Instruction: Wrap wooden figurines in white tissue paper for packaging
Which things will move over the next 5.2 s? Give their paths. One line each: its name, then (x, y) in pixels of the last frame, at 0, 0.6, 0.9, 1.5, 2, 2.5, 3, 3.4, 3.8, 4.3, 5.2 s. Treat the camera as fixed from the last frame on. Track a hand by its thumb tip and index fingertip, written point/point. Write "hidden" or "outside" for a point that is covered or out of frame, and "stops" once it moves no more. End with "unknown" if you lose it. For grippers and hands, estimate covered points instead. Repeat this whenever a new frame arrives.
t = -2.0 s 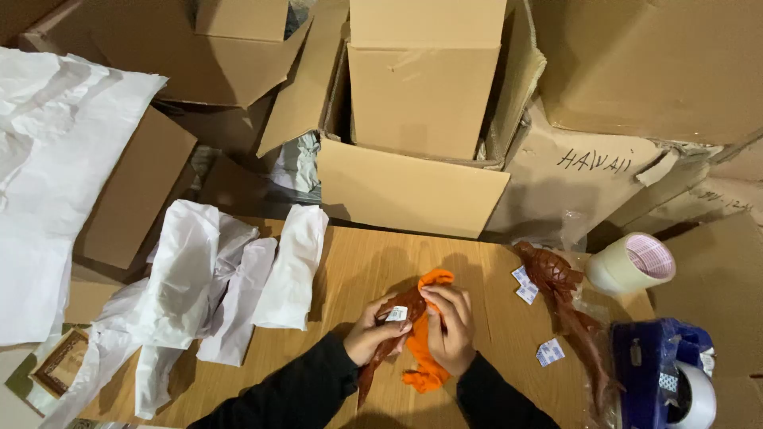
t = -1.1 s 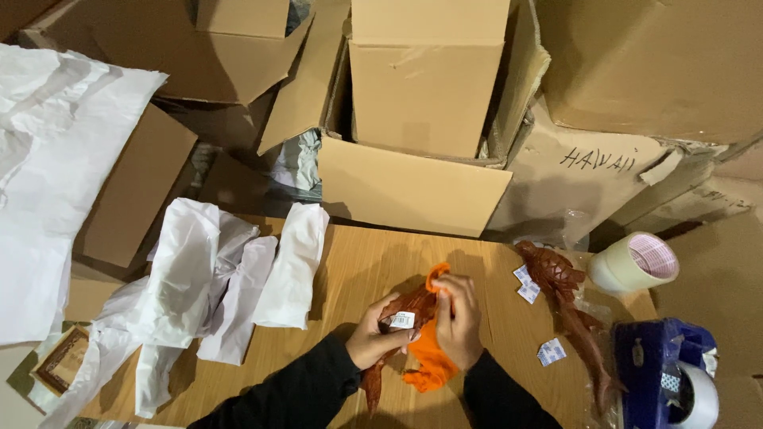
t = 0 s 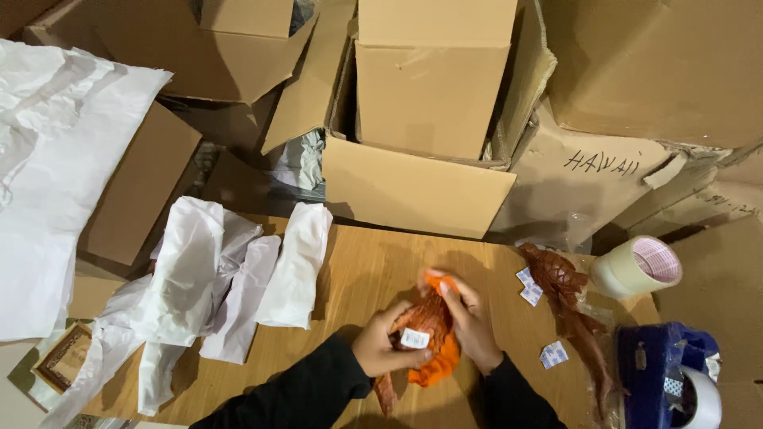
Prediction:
carved wooden whale figurine: (417, 329) (425, 333) (414, 313) (402, 282) (399, 292) (381, 286) (382, 292) (391, 321) (392, 338) (396, 337) (387, 333)
orange cloth: (445, 348) (448, 354) (452, 327) (410, 309) (411, 306) (398, 333) (409, 329) (433, 326) (409, 323) (413, 321) (438, 321)
left hand: (432, 354)/(431, 313) (435, 360)/(430, 321) (427, 330)/(414, 287) (406, 324)/(394, 261) (397, 313)/(388, 259) (390, 297)/(367, 247) (371, 272)/(374, 255) (388, 283)/(415, 303) (392, 288)/(416, 296) (393, 313)/(413, 300) (379, 303)/(405, 317)
right hand: (440, 286)/(425, 274) (451, 277)/(432, 274) (494, 273)/(480, 259) (404, 313)/(395, 294) (413, 304)/(402, 288) (388, 335)/(379, 326) (401, 332)/(402, 307) (441, 321)/(441, 306) (410, 330)/(406, 316) (417, 322)/(409, 309) (448, 284)/(448, 273)

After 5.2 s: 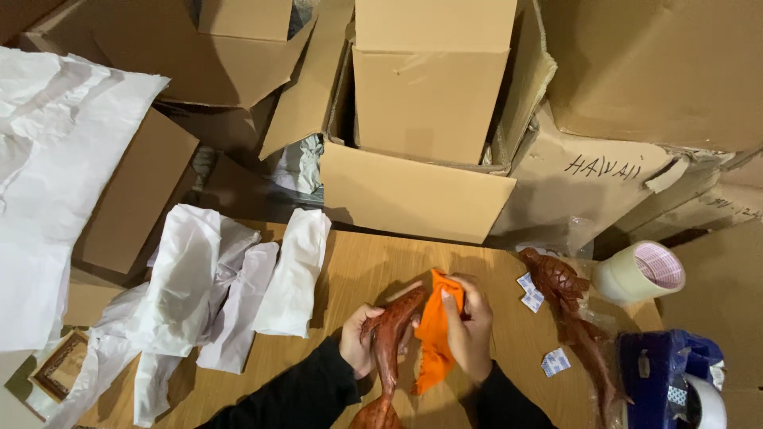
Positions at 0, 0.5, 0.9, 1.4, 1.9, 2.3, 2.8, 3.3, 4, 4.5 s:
carved wooden whale figurine: (385, 342) (384, 348) (382, 342) (394, 325) (393, 359) (380, 312) (388, 383) (395, 350) (387, 374) (397, 352)
orange cloth: (436, 330) (434, 339) (436, 333) (424, 340) (402, 327) (417, 336) (388, 355) (396, 320) (389, 352) (402, 316)
left hand: (377, 311)/(403, 325) (382, 311)/(406, 339) (374, 301)/(405, 308) (392, 311)/(434, 318) (393, 307)/(416, 307) (373, 288)/(411, 288) (396, 311)/(397, 325) (388, 306)/(410, 299) (394, 309)/(427, 308) (390, 301)/(422, 298)
right hand: (447, 293)/(447, 282) (435, 297)/(431, 310) (455, 305)/(455, 294) (380, 385)/(360, 366) (410, 329)/(401, 314) (381, 372)/(357, 348) (381, 366)/(384, 338) (398, 325)/(386, 300) (394, 370)/(382, 337) (408, 319)/(394, 304)

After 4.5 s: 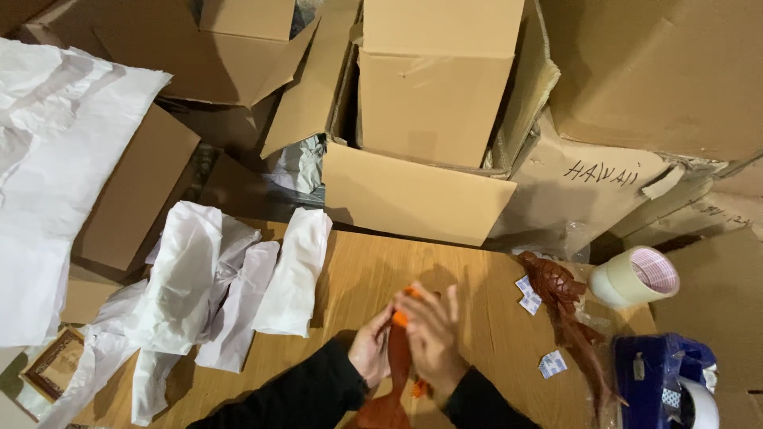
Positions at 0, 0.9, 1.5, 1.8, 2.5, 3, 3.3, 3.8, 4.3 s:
carved wooden whale figurine: (398, 353) (386, 316) (389, 350) (395, 311) (387, 307) (376, 341) (390, 312) (393, 310) (380, 341)
orange cloth: (404, 317) (429, 343) (394, 314) (376, 352) (426, 346) (398, 312) (429, 348) (430, 350) (409, 316)
left hand: (392, 302)/(423, 299) (377, 295)/(422, 305) (388, 299)/(411, 302) (387, 296)/(420, 292) (380, 292)/(409, 283) (383, 295)/(399, 300) (374, 310)/(389, 314) (378, 310)/(391, 295) (385, 300)/(404, 297)
right hand: (411, 320)/(396, 305) (375, 372)/(356, 347) (403, 318)/(389, 297) (377, 360)/(369, 337) (373, 367)/(355, 340) (401, 321)/(403, 290) (366, 363)/(351, 342) (366, 360)/(355, 335) (410, 319)/(404, 298)

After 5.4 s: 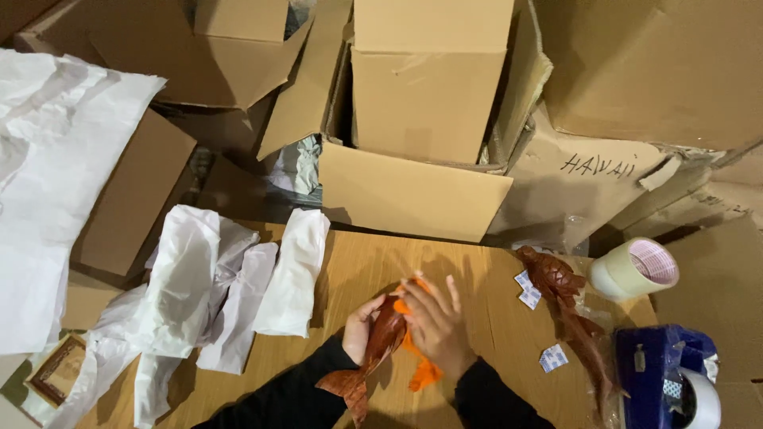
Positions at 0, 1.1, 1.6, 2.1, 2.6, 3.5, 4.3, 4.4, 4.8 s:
carved wooden whale figurine: (381, 336) (377, 341) (382, 339) (381, 345) (382, 309) (367, 312) (382, 300) (383, 296) (367, 291)
orange cloth: (411, 334) (396, 324) (400, 321) (392, 316) (377, 329) (376, 320) (420, 353) (421, 352) (431, 329)
left hand: (383, 298)/(402, 290) (381, 304)/(393, 297) (380, 290)/(398, 293) (367, 285)/(410, 287) (358, 280)/(409, 285) (346, 270)/(381, 270) (348, 274)/(386, 273) (345, 272)/(379, 273) (326, 261)/(360, 268)
right hand: (408, 313)/(397, 297) (391, 319)/(385, 306) (404, 316)/(391, 301) (395, 322)/(387, 303) (376, 344)/(365, 332) (359, 401)/(351, 332) (432, 301)/(436, 325) (433, 296)/(432, 316) (456, 303)/(443, 283)

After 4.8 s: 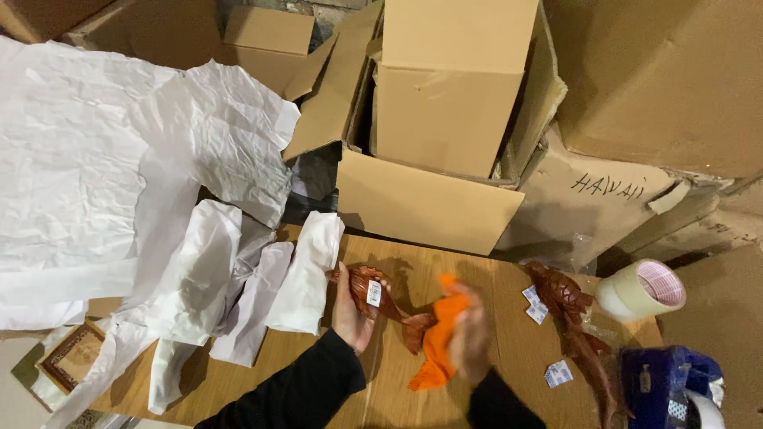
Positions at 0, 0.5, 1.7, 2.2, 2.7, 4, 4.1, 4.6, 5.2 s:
carved wooden whale figurine: (378, 296) (373, 294) (389, 308) (376, 364) (374, 381) (380, 362) (384, 372) (372, 300) (374, 310)
orange cloth: (439, 337) (430, 322) (453, 313) (350, 284) (366, 319) (384, 346) (379, 278) (416, 346) (403, 356)
left hand: (340, 264)/(373, 272) (339, 264)/(368, 269) (348, 269)/(391, 271) (337, 305)/(355, 259) (337, 347)/(359, 276) (327, 284)/(365, 270) (326, 280)/(366, 271) (341, 273)/(381, 285) (339, 272)/(385, 290)
right hand: (465, 313)/(453, 292) (374, 371)/(387, 310) (455, 322)/(485, 268) (331, 326)/(342, 265) (332, 376)/(358, 299) (348, 277)/(349, 247) (350, 298)/(350, 262) (334, 386)/(365, 319) (374, 384)/(375, 370)

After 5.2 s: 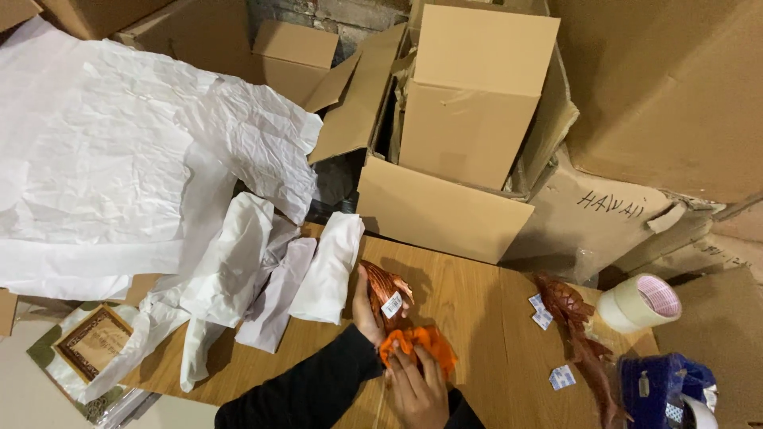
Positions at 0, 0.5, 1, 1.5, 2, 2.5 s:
carved wooden whale figurine: (391, 303) (389, 302) (402, 310) (405, 330) stops
orange cloth: (420, 344) (417, 350) (424, 348) (435, 306) (441, 302) (436, 335)
left hand: (360, 266)/(402, 285) (358, 265)/(401, 284) (381, 266)/(419, 301) (402, 285)/(430, 308) (404, 290)/(433, 292) (397, 281)/(429, 309)
right hand: (392, 369)/(392, 357) (392, 382)/(395, 384) (396, 365)/(393, 357) (430, 326)/(431, 318) (436, 317)/(436, 307) (436, 344)/(434, 336)

